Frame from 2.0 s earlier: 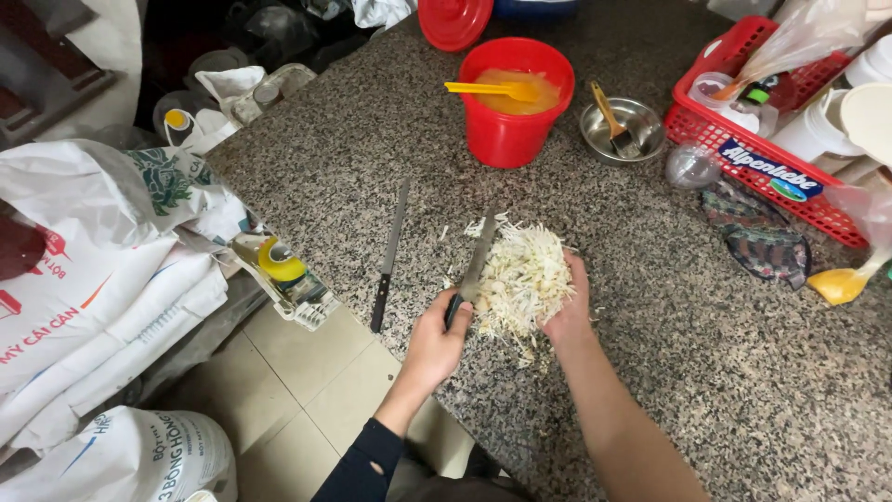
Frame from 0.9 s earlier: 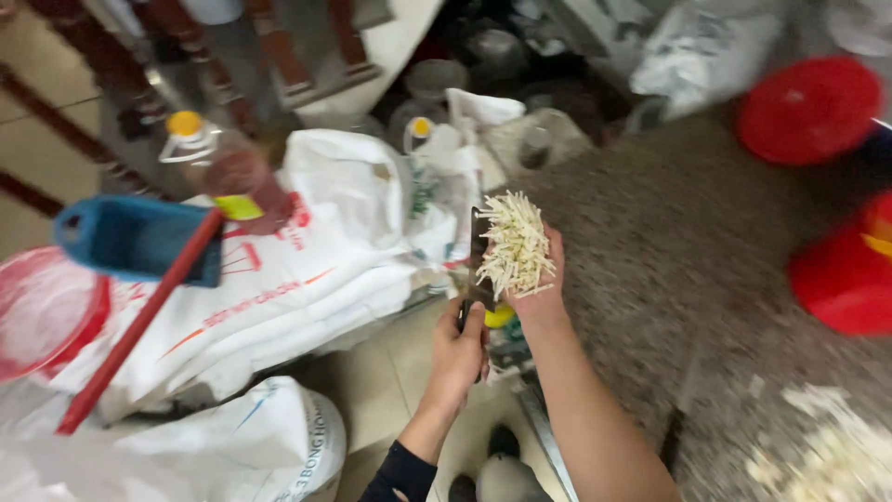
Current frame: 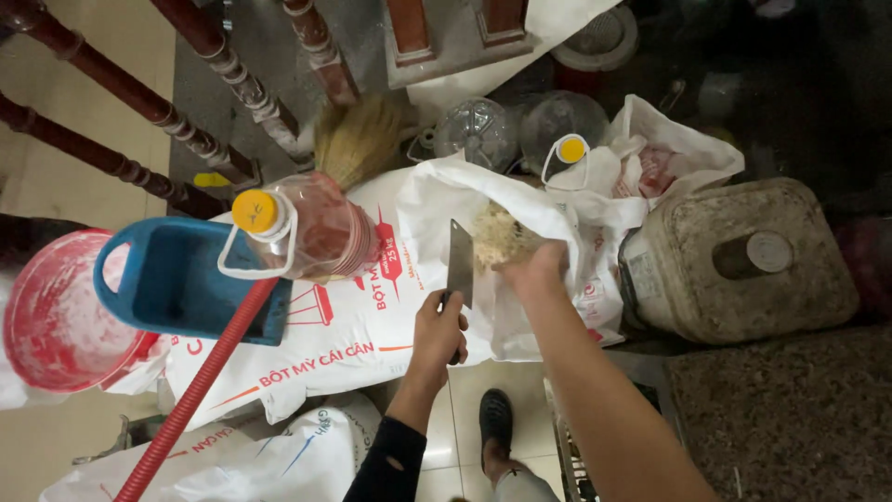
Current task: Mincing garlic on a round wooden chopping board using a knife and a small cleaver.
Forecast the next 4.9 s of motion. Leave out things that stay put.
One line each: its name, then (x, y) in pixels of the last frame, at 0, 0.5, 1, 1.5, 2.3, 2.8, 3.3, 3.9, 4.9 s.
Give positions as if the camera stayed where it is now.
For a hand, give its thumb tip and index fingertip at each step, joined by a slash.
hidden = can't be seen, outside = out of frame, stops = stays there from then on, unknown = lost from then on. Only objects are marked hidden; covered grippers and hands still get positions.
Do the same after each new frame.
small cleaver with black handle: (459, 272) (455, 272) (638, 357) (732, 430) outside outside outside outside outside
left hand: (459, 294)/(461, 299) (456, 308)/(457, 305) (605, 391)/(601, 393) (701, 458)/(698, 454) outside outside outside outside outside
right hand: (553, 214)/(520, 199) (503, 269)/(491, 269) (737, 397)/(733, 396) outside outside outside outside outside outside

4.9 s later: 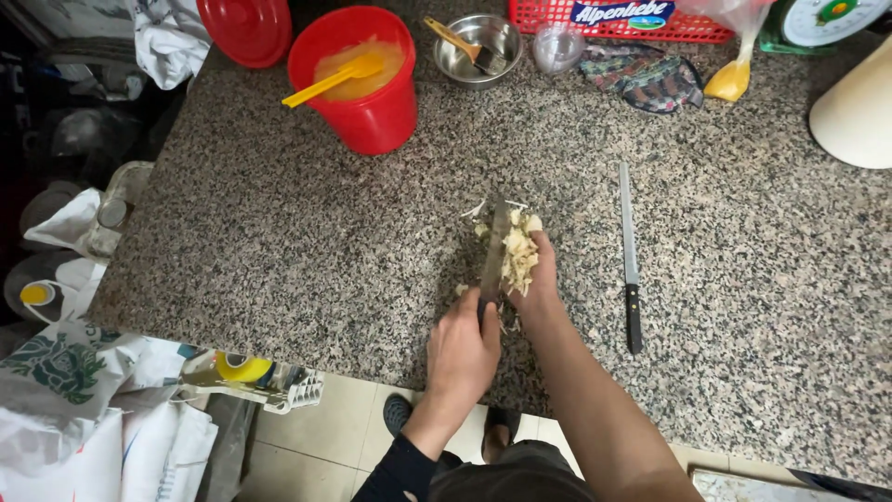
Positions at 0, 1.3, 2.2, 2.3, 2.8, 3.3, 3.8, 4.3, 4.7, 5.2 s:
small cleaver with black handle: (493, 262) (196, 332) outside outside outside outside (54, 346) (296, 247) (399, 193) (469, 234)
handful of garlic peels and scraps: (517, 252) (241, 293) outside outside outside outside outside hidden hidden hidden
left hand: (490, 305)/(479, 294) (221, 367)/(222, 357) outside outside outside outside (57, 392)/(82, 386) (299, 284)/(296, 272) (386, 239)/(379, 221) (412, 249)/(425, 233)
right hand: (532, 231)/(510, 225) (259, 258)/(233, 256) outside (27, 419)/(3, 434) (57, 399)/(52, 400) outside (125, 251)/(117, 261) (493, 217)/(485, 215) (544, 262)/(562, 245) (529, 283)/(559, 271)

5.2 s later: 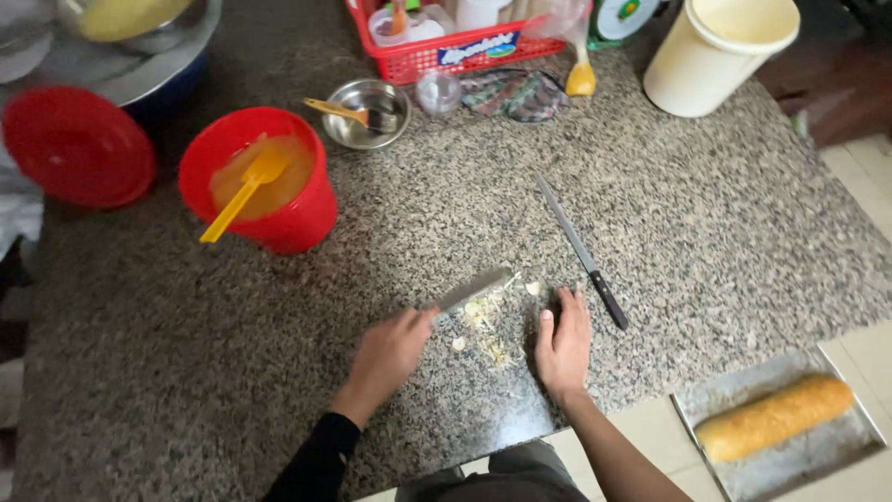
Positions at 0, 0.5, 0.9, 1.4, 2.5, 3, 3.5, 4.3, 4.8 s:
small cleaver with black handle: (471, 291) (444, 204) (492, 309) (479, 210) (460, 319) (511, 340) (485, 389) (573, 380) (473, 443)
small bunch of fine garlic scraps: (486, 323) (486, 323) (476, 346) (485, 340) (485, 340) (509, 340) (534, 345) hidden hidden
left hand: (422, 330)/(427, 308) (413, 241)/(416, 218) (424, 311)/(456, 303) (442, 242)/(452, 218) (422, 381)/(435, 351) (509, 414)/(491, 386) (506, 438)/(491, 434) (592, 390)/(576, 385) (503, 463)/(490, 452)
right hand: (547, 313)/(563, 290) (542, 316)/(565, 294) (550, 315)/(566, 293) (550, 314)/(565, 293) (556, 319)/(551, 294) (553, 313)/(534, 294) (548, 309)/(528, 294) (548, 311)/(532, 290) (438, 385)/(420, 355)

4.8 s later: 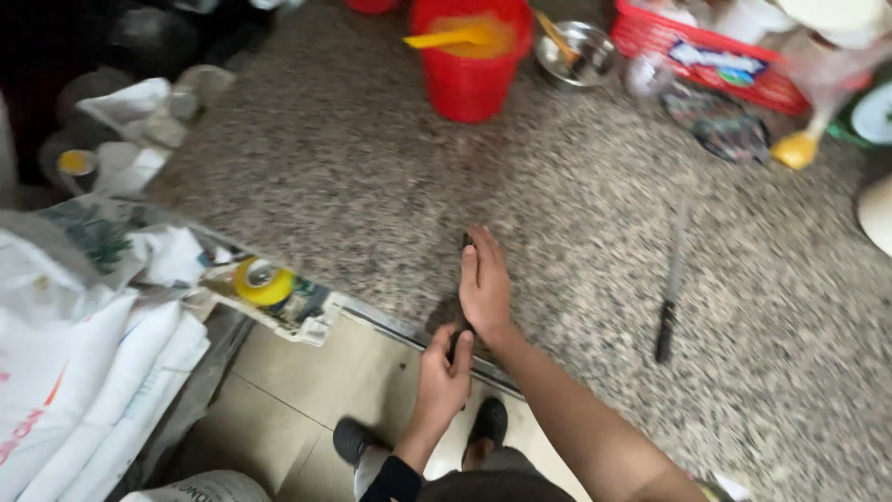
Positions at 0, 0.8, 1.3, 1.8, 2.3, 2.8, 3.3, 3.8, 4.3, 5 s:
small cleaver with black handle: (460, 310) outside outside outside outside outside (282, 258) (450, 284) (396, 222) (549, 266)
left hand: (470, 335)/(465, 330) outside/(1, 408) outside outside outside outside (265, 297)/(279, 292) (441, 320)/(433, 312) (384, 250)/(379, 247) (520, 270)/(513, 259)
right hand: (469, 248)/(471, 228) outside outside (1, 246)/(26, 232) outside (69, 167)/(44, 178) (419, 174)/(389, 169) (649, 262)/(623, 256) (643, 290)/(637, 275) (647, 294)/(648, 279)

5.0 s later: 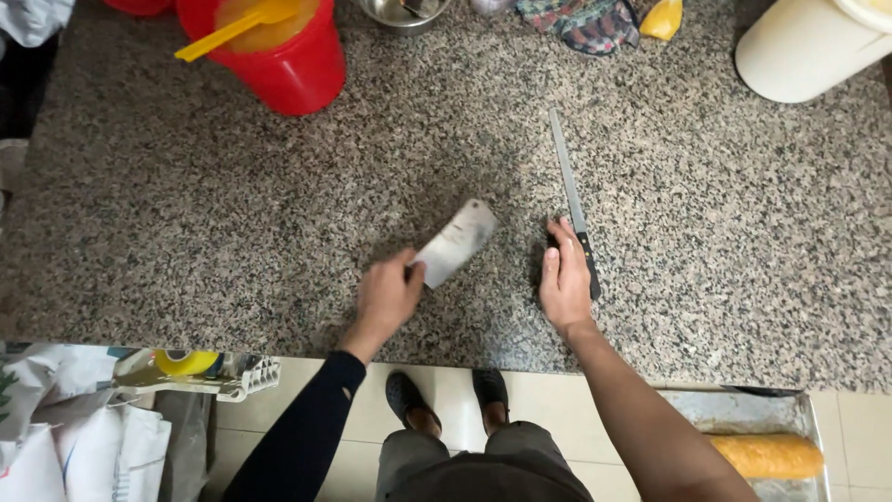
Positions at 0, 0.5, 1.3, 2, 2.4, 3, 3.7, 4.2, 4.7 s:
small cleaver with black handle: (452, 247) (416, 238) (409, 294) (510, 322) (517, 316) (487, 317) (408, 294) (474, 345) (490, 428)
left hand: (422, 264)/(413, 252) (393, 261)/(387, 260) (391, 326)/(384, 334) (508, 357)/(506, 364) (521, 354)/(516, 363) (478, 359)/(483, 352) (388, 321)/(391, 320) (442, 355)/(438, 345) (445, 435)/(453, 432)
right hand: (553, 247)/(552, 226) (570, 246)/(556, 229) (566, 263)/(533, 251) (568, 269)/(531, 247) (573, 264)/(534, 244) (602, 255)/(551, 236) (619, 312)/(598, 308) (543, 409)/(514, 401) (547, 412)/(512, 399)

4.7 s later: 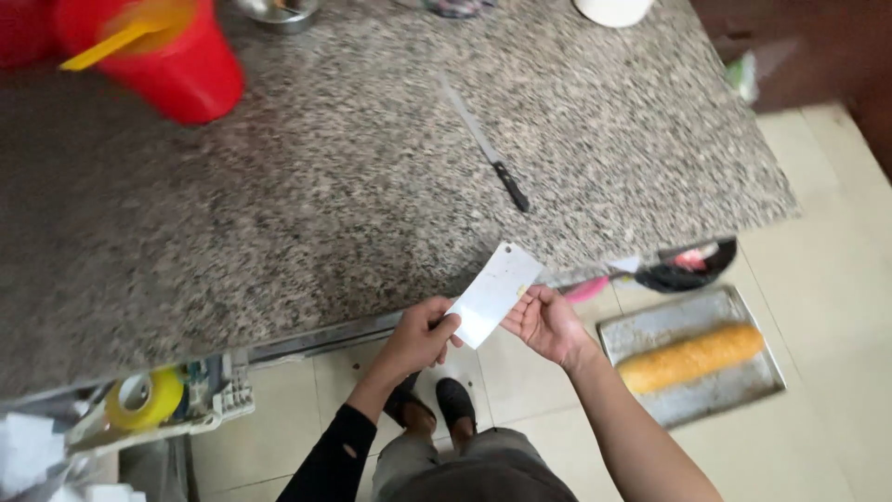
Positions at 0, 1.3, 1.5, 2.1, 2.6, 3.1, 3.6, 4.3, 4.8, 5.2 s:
small cleaver with black handle: (491, 297) outside outside outside outside outside outside outside outside outside
left hand: (457, 315)/(462, 315) outside outside outside outside outside outside outside outside outside
right hand: (532, 286)/(501, 286) outside outside outside outside outside outside outside outside outside

